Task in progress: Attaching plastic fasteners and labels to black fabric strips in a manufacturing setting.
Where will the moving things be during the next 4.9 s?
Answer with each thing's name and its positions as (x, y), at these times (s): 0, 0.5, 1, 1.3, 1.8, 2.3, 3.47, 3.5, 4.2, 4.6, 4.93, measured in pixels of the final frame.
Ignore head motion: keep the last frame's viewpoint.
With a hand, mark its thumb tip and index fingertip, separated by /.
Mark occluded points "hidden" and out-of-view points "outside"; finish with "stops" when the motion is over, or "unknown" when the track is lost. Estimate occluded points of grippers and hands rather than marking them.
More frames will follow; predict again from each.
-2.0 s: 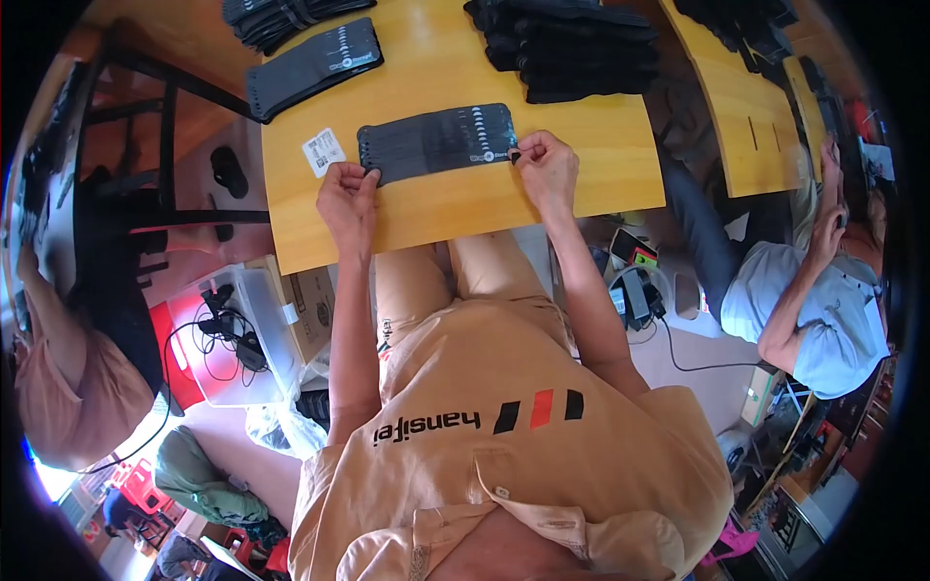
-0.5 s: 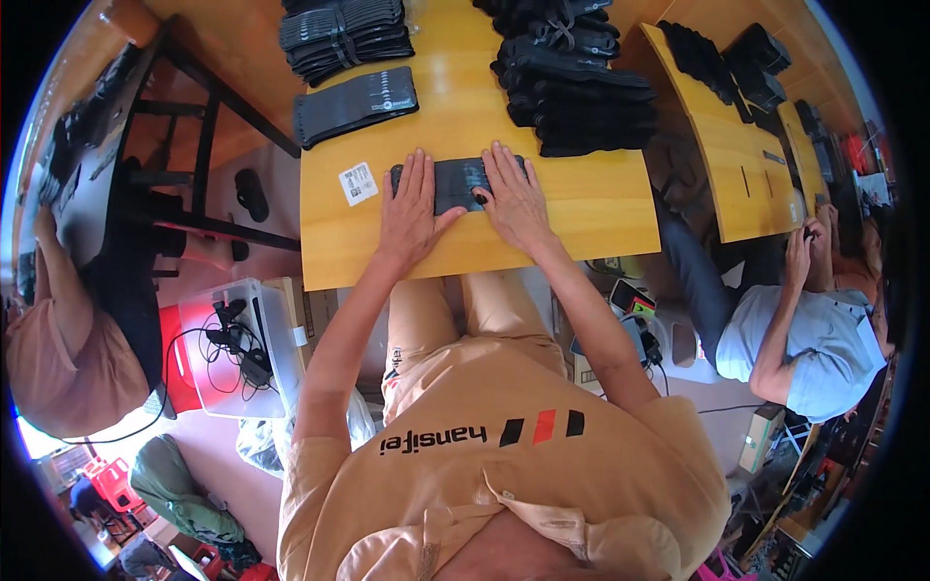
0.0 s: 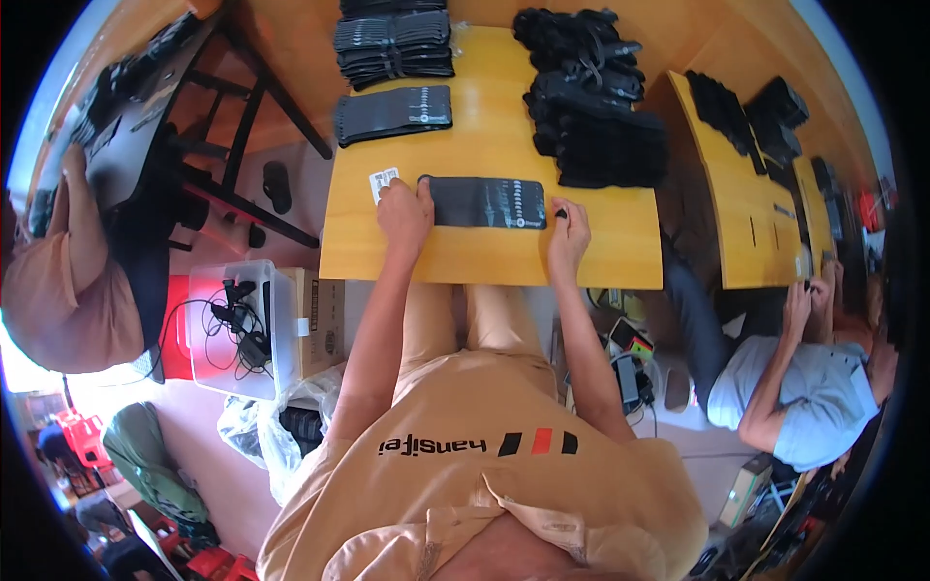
batch of overlapped black fabric straps: (482, 202) (484, 205) (491, 198) (517, 217) (390, 205) (469, 217) (410, 184) (407, 173) (398, 106) (396, 107) (394, 113)
left hand: (424, 180)/(398, 183) (432, 175)/(421, 190) (452, 162)/(442, 179) (500, 205)/(489, 221) (309, 221)/(316, 250) (339, 241)/(366, 228) (359, 170)/(350, 178) (356, 155)/(346, 166) (360, 104)/(336, 100) (421, 104)/(415, 83) (418, 113)/(415, 89)
right hand: (562, 212)/(555, 203) (553, 212)/(546, 208) (554, 211)/(548, 205) (566, 215)/(559, 206) (539, 220)/(548, 197) (498, 215)/(497, 200) (481, 163)/(494, 191) (478, 152)/(492, 179) (447, 93)/(455, 99) (453, 93)/(458, 92) (426, 114)/(428, 90)

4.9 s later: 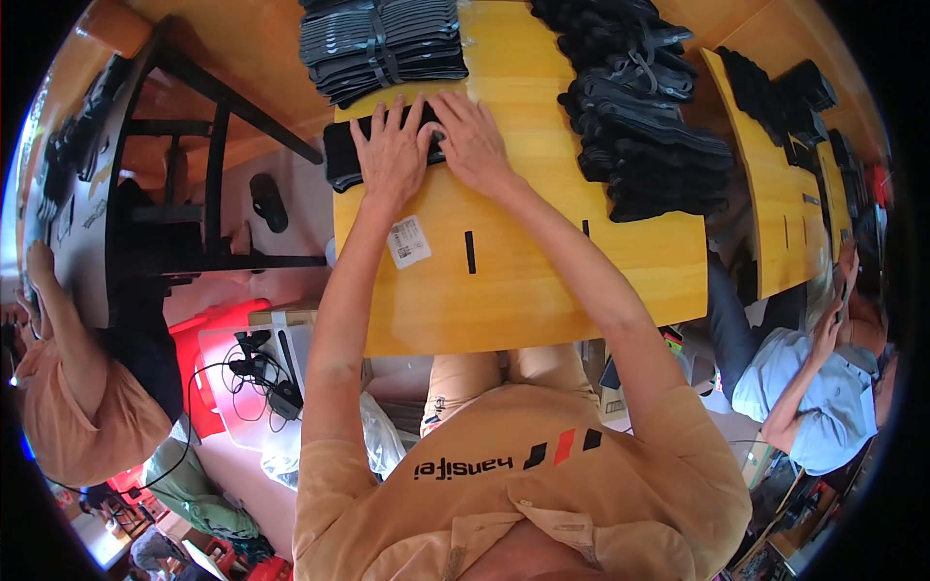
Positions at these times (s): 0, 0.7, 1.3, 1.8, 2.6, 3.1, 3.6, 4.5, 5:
black fabric strap with white logo: hidden hidden hidden hidden hidden hidden (660, 82) (534, 311) (538, 385)
black fabric strap with white logo: hidden hidden hidden hidden hidden hidden (660, 82) (540, 312) (541, 385)
left hand: (427, 127)/(418, 95) (418, 118)/(396, 82) (625, 121)/(632, 98) (618, 119)/(624, 100) (645, 108)/(647, 90) (660, 120)/(649, 96) (685, 72)/(655, 45) (497, 360)/(506, 355) (541, 396)/(554, 376)
right hand: (438, 130)/(437, 97) (586, 212)/(584, 201) (655, 250)/(655, 244) (644, 212)/(648, 202) (630, 163)/(659, 135) (630, 156)/(657, 138) (634, 154)/(657, 138) (638, 229)/(654, 185) (545, 383)/(565, 321)

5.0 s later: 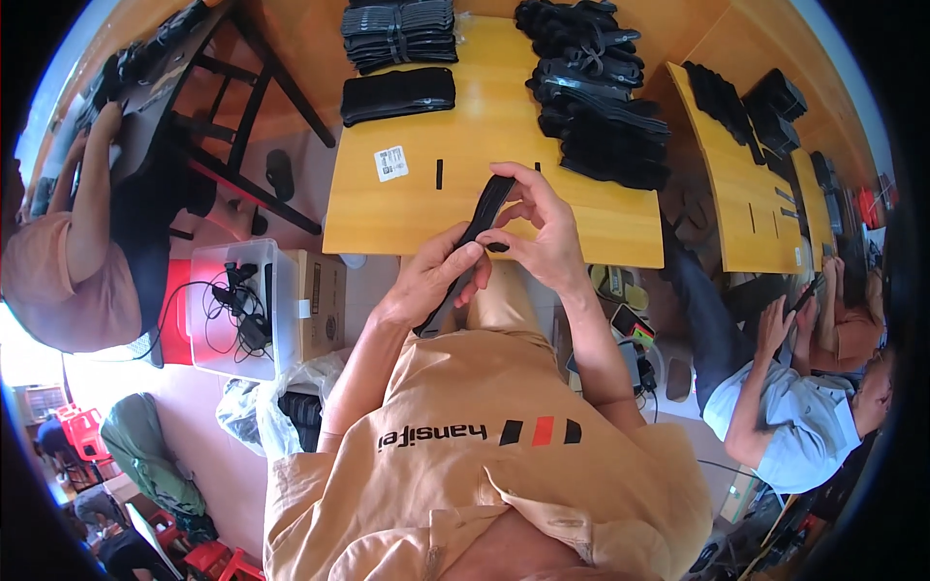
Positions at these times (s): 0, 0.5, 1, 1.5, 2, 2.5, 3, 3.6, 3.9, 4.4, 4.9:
black fabric strap with white logo: (474, 237) (452, 239) (467, 228) (466, 264) (469, 259) (461, 268) (460, 278) (456, 249) (460, 253) (467, 276) (438, 260)
black fabric strap with white logo: (477, 237) (455, 239) (470, 228) (469, 264) (472, 259) (464, 268) (463, 278) (458, 248) (462, 253) (470, 276) (438, 260)
left hand: (474, 238)/(493, 246) (441, 216)/(468, 238) (479, 247)/(484, 239) (472, 255)/(465, 231) (465, 249)/(463, 217) (460, 254)/(454, 230) (458, 248)/(458, 227) (437, 231)/(429, 207) (451, 239)/(436, 215) (456, 243)/(440, 217) (459, 251)/(446, 232)
right hand: (480, 236)/(492, 168) (472, 238)/(469, 215) (466, 224)/(466, 189) (470, 240)/(467, 222) (464, 239)/(465, 218) (459, 257)/(464, 223) (466, 253)/(469, 221) (476, 262)/(483, 203) (455, 261)/(452, 228) (482, 244)/(460, 222) (457, 246)/(451, 224)

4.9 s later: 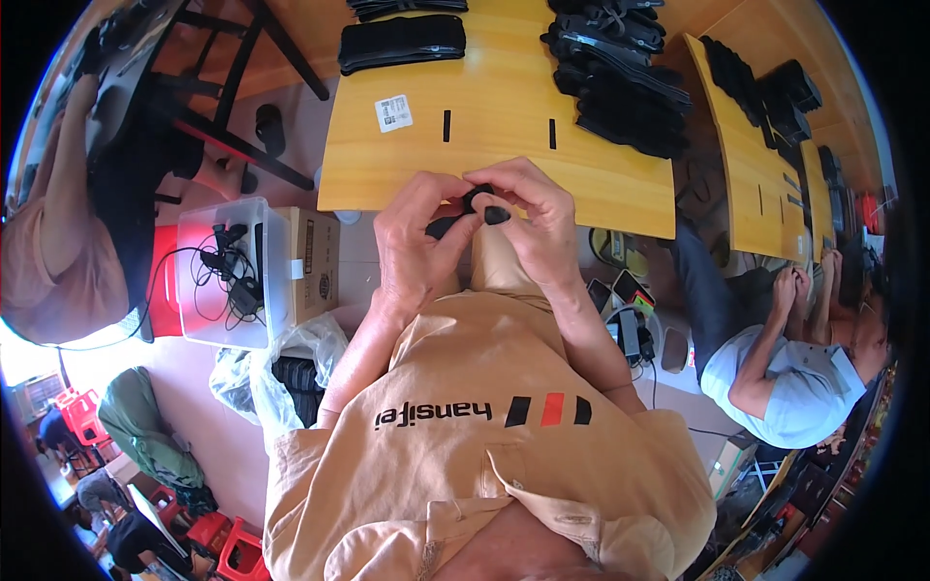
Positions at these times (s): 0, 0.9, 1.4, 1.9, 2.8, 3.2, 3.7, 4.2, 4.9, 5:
black fabric strap with white logo: (455, 218) (434, 203) (416, 194) (397, 193) (352, 201) (371, 186) (386, 177) (398, 176) stops
black fabric strap with white logo: (455, 218) (434, 203) (416, 194) (397, 193) (350, 204) (369, 189) (383, 180) (395, 179) stops
left hand: (478, 209)/(465, 187) (460, 225)/(454, 203) (451, 236)/(447, 214) (440, 234)/(437, 215) (364, 220)/(402, 226) (411, 215)/(424, 212) (431, 214)/(439, 210) (439, 220)/(448, 218) (449, 229)/(454, 218) (448, 231)/(450, 218)
right hand: (478, 203)/(471, 178) (494, 213)/(487, 203) (492, 221)/(475, 209) (482, 222)/(475, 210) (426, 243)/(419, 239) (450, 246)/(446, 234) (468, 235)/(455, 228) (470, 242)/(464, 234) (470, 243)/(474, 240) (469, 247)/(471, 244)

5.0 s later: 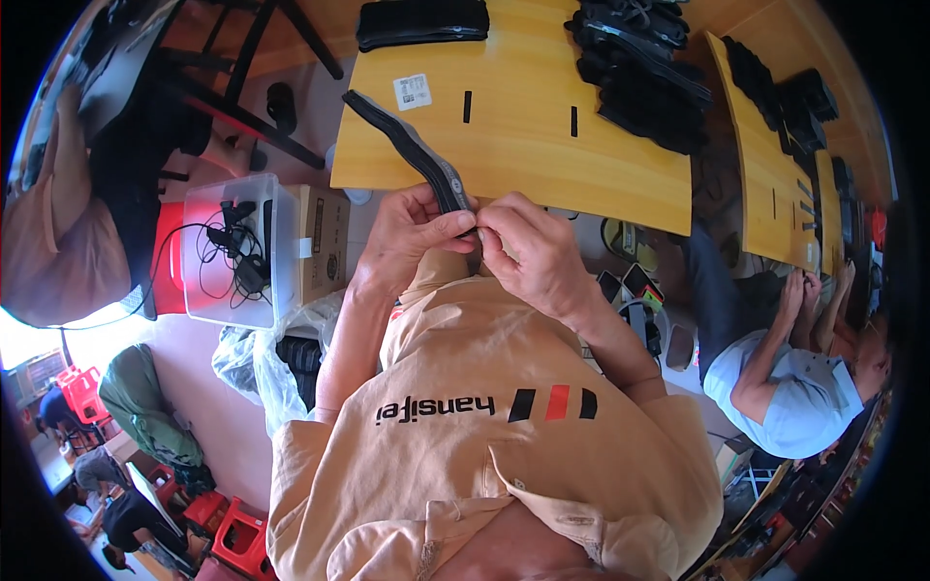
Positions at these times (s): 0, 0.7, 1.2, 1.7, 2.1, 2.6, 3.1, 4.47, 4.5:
black fabric strap with white logo: (416, 148) (425, 157) (452, 157) (449, 158) (455, 159) (484, 170) (495, 210) (510, 218) (511, 220)
black fabric strap with white logo: (413, 151) (422, 160) (449, 160) (446, 161) (452, 162) (481, 173) (495, 210) (510, 218) (511, 220)
left hand: (467, 213)/(469, 199) (476, 230)/(479, 224) (477, 224)/(473, 247) (473, 204)/(478, 239) (471, 199)/(482, 235) (480, 206)/(483, 259) (508, 252)/(476, 259) (506, 243)/(496, 273) (507, 244)/(500, 276)
right hand: (488, 230)/(490, 227) (490, 240)/(496, 233) (486, 253)/(498, 252) (487, 238)/(494, 234) (482, 235)/(493, 232) (509, 250)/(528, 252) (501, 263)/(501, 268) (516, 259)/(538, 267) (520, 260)/(540, 271)

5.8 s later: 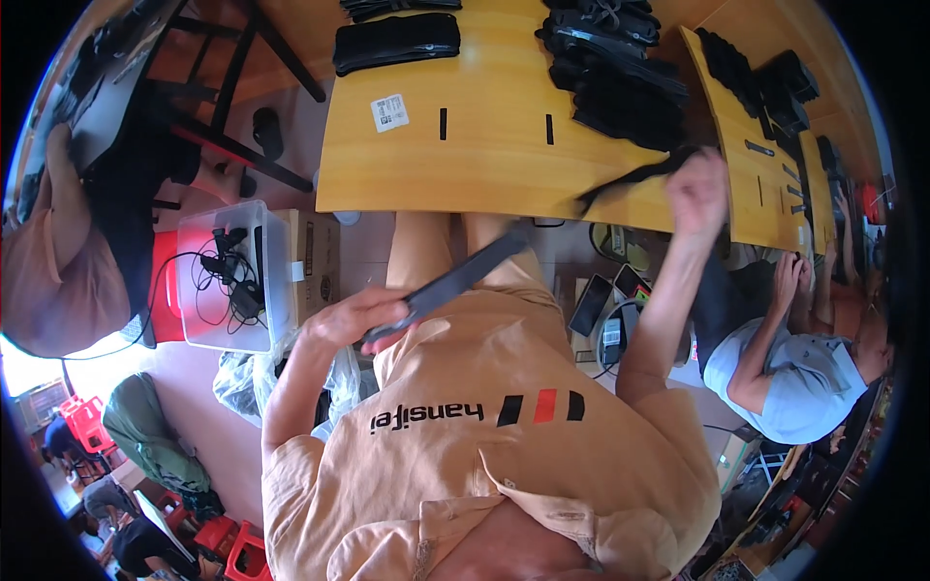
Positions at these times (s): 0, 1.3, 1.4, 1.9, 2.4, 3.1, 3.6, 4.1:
black fabric strap with white logo: (450, 285) (366, 146) stops
black fabric strap with white logo: (636, 176) (501, 211) (496, 204) (484, 153) (495, 116) stops
left hand: (406, 306)/(413, 327) (526, 213)/(523, 184) (511, 217)/(500, 219) (438, 148)/(431, 156) (449, 107)/(443, 115) (449, 108)/(441, 110) (448, 108)/(438, 106) (432, 108)/(424, 92)
right hand: (720, 150)/(720, 174) (538, 210)/(524, 190) (555, 204)/(544, 183) (556, 169)/(549, 162) (561, 125)/(557, 125) (560, 122)/(557, 124) (558, 121)/(560, 127) (566, 122)/(564, 120)

